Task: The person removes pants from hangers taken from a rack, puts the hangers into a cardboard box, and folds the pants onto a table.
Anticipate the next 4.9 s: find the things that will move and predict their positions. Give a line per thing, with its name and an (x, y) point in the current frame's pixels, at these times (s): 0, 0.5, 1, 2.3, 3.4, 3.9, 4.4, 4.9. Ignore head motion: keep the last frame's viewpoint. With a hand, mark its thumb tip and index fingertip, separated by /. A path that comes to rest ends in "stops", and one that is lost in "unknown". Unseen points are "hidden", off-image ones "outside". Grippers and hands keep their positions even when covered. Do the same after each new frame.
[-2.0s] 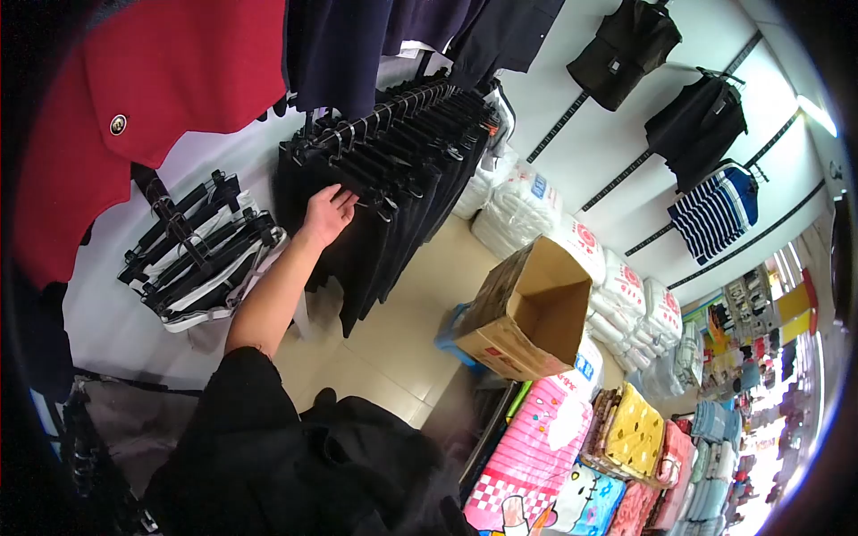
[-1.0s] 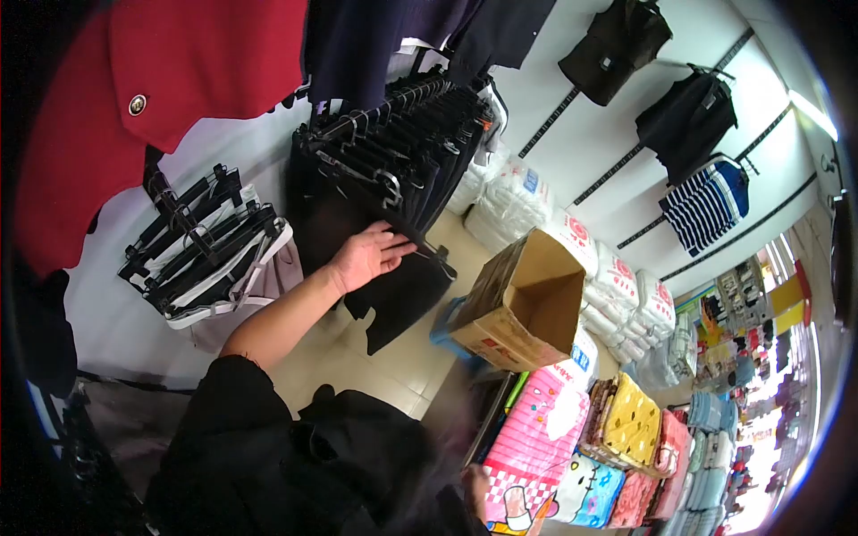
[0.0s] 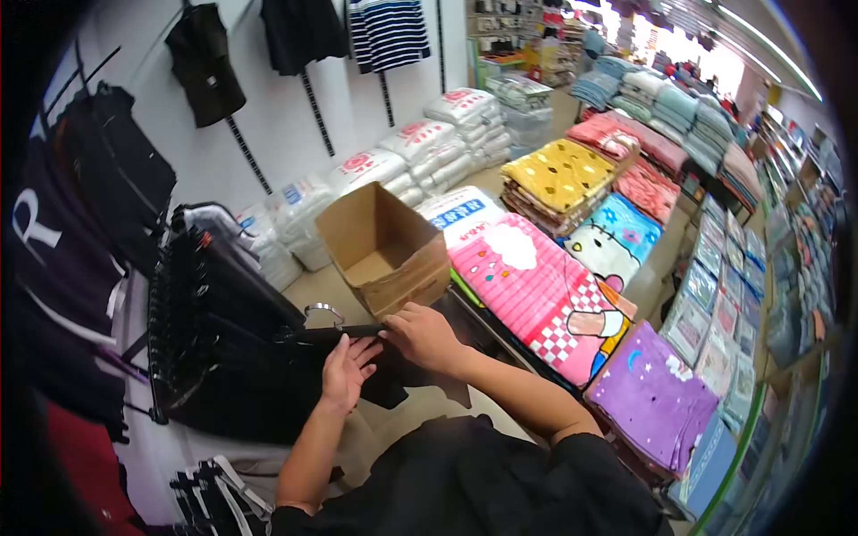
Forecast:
black pants with white waist trim: (382, 379) (442, 342) (496, 344) (663, 397) (665, 353) (622, 355) (607, 344) (612, 338)
black clip hanger: (335, 334) (467, 305) (532, 317) (684, 329) (656, 280) (578, 291) (561, 286) (576, 286)
left hand: (348, 339)/(362, 335) (415, 322)/(412, 292) (497, 323)/(502, 308) (666, 334)/(658, 330) (644, 289)/(644, 295) (572, 298)/(573, 304) (554, 292)/(555, 297) (558, 297)/(557, 294)
right hand: (387, 334)/(392, 325) (521, 318)/(525, 307) (574, 333)/(580, 321) (668, 475)/(668, 450) (706, 403)/(700, 405) (604, 414)/(595, 417) (598, 373)/(595, 379) (595, 288)/(595, 301)

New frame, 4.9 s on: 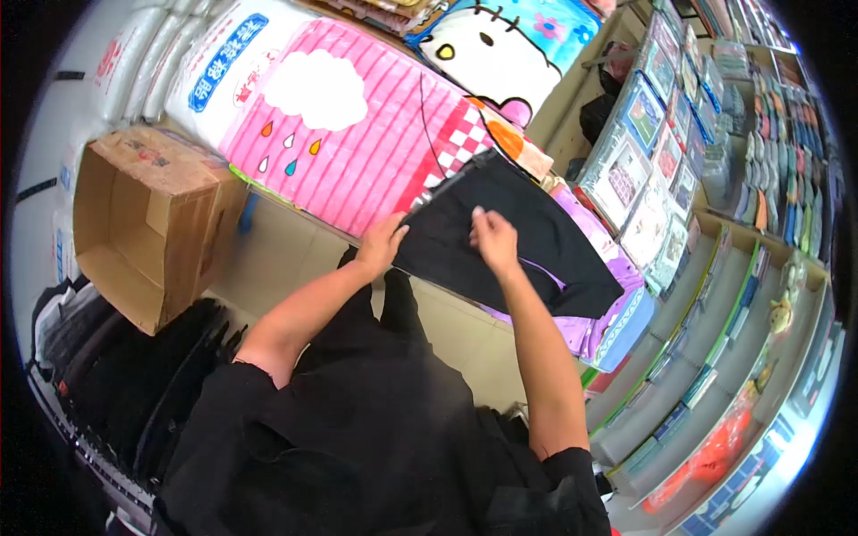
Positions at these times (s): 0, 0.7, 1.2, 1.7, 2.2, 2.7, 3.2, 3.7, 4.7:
black pants with white waist trim: (509, 248) (486, 252) (475, 228) stops
black clip hanger: (440, 192) (425, 203) (394, 202) (397, 201) (410, 219) (429, 305) (288, 387) (157, 444) (135, 216)
left hand: (405, 226)/(402, 215) (402, 235)/(401, 219) (367, 231)/(363, 216) (370, 227)/(364, 215) (366, 234)/(359, 224) (357, 291)/(353, 266) (271, 371)/(271, 366) (171, 415)/(182, 413) (138, 342)/(143, 345)
right hand: (478, 212)/(478, 230) (489, 177)/(494, 205) (460, 185)/(472, 216) (456, 191)/(462, 219) (482, 208)/(484, 235) (494, 270)/(494, 292) (372, 297)/(375, 292) (193, 386)/(169, 378) (162, 189)/(161, 185)

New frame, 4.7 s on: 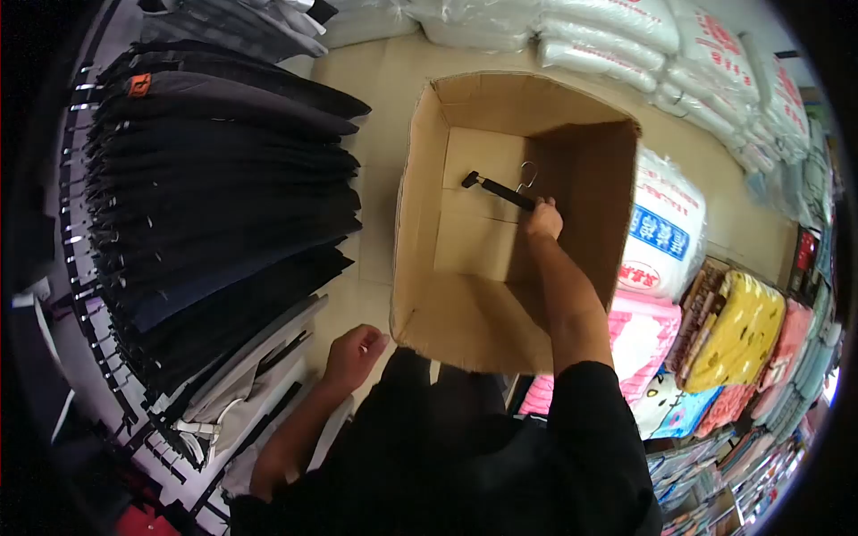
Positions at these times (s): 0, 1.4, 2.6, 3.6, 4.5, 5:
navy pants: hidden (181, 362) (208, 412) outside outside outside
black clip hanger: hidden (154, 353) (176, 382) (370, 526) outside outside
left hand: (385, 340)/(378, 339) (239, 392)/(241, 387) (169, 422)/(166, 411) outside outside outside
right hand: (537, 214)/(538, 204) (424, 343)/(436, 331) (194, 455)/(194, 443) outside outside (428, 523)/(432, 512)

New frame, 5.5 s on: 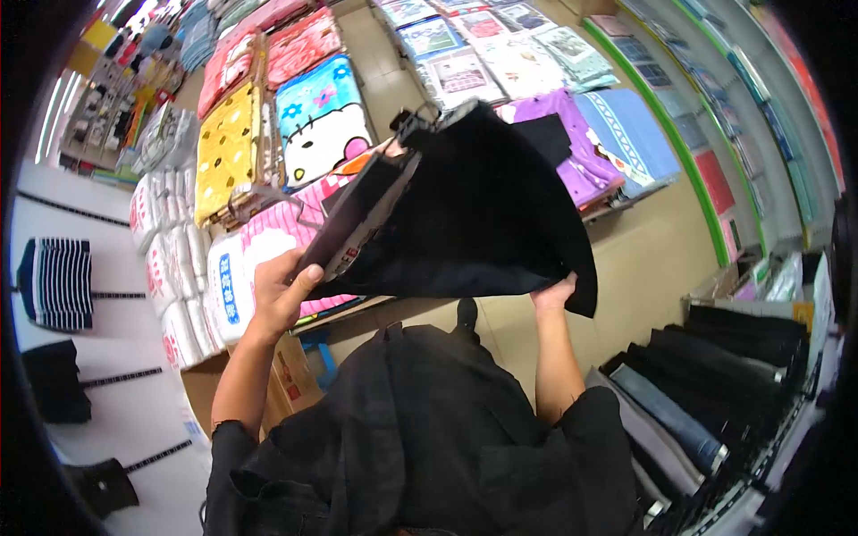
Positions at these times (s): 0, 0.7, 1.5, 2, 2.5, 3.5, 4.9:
navy pants: (469, 221) (479, 242) (436, 168) (414, 190) (394, 191) (381, 210) (364, 219)
black clip hanger: (349, 212) (386, 239) (346, 189) (331, 231) (339, 214) (322, 223) (315, 259)
left hand: (319, 269)/(319, 258) (344, 255)/(349, 242) (344, 202)/(351, 202) (333, 238)/(338, 242) (341, 238)/(337, 238) (340, 255)/(335, 251) (330, 300)/(323, 301)
right hand: (578, 262)/(557, 239) (559, 210)/(544, 206) (478, 152)/(482, 157) (455, 211)/(454, 217) (386, 205)/(395, 211) (329, 198)/(347, 200) (325, 220)/(336, 223)

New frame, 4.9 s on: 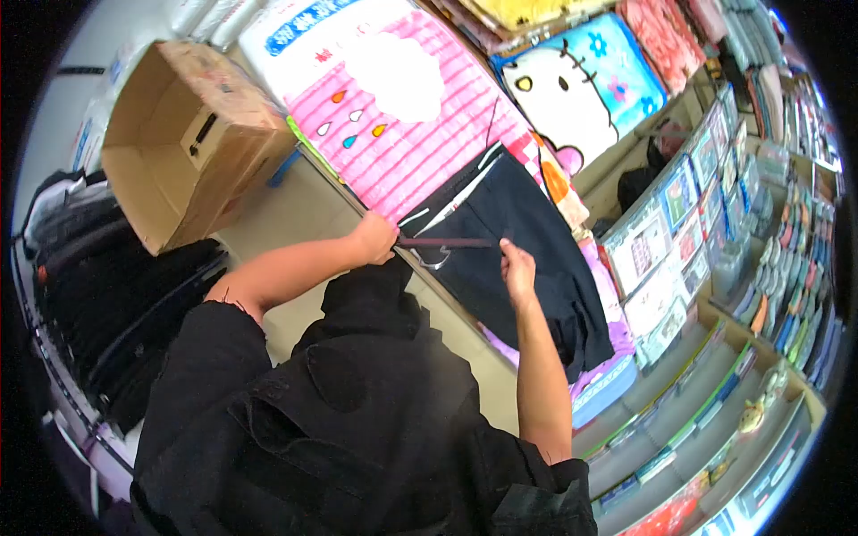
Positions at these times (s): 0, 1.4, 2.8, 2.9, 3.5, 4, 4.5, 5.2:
black clip hanger: (446, 243) (166, 367) (200, 127) stops
left hand: (391, 257)/(383, 239) (164, 373)/(174, 374) (137, 230)/(137, 238) (137, 230)/(137, 238) (129, 279)/(134, 279) (147, 370)/(150, 367) (163, 402)/(165, 399) (163, 420)/(164, 419)
right hand: (505, 240)/(505, 263) (177, 360)/(159, 353) (210, 114)/(211, 110) (209, 120)/(210, 111) (157, 190)/(160, 190) (97, 348)/(97, 345) (118, 438)/(110, 431) (117, 442)/(112, 435)

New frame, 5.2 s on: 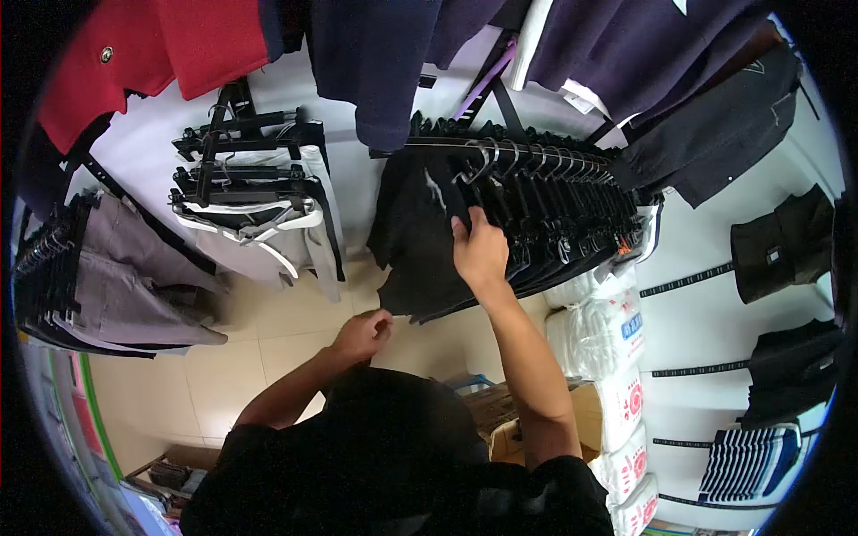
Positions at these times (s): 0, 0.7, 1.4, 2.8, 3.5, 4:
black pants: (418, 241) (450, 328) (441, 474) outside outside outside
black clip hanger: (459, 198) (465, 321) (453, 475) outside outside outside
left hand: (390, 329)/(388, 322) (470, 298)/(496, 278) (472, 513)/(485, 509) outside outside outside
right hand: (458, 220)/(472, 215) (496, 372)/(507, 359) outside (252, 519)/(265, 512) outside outside

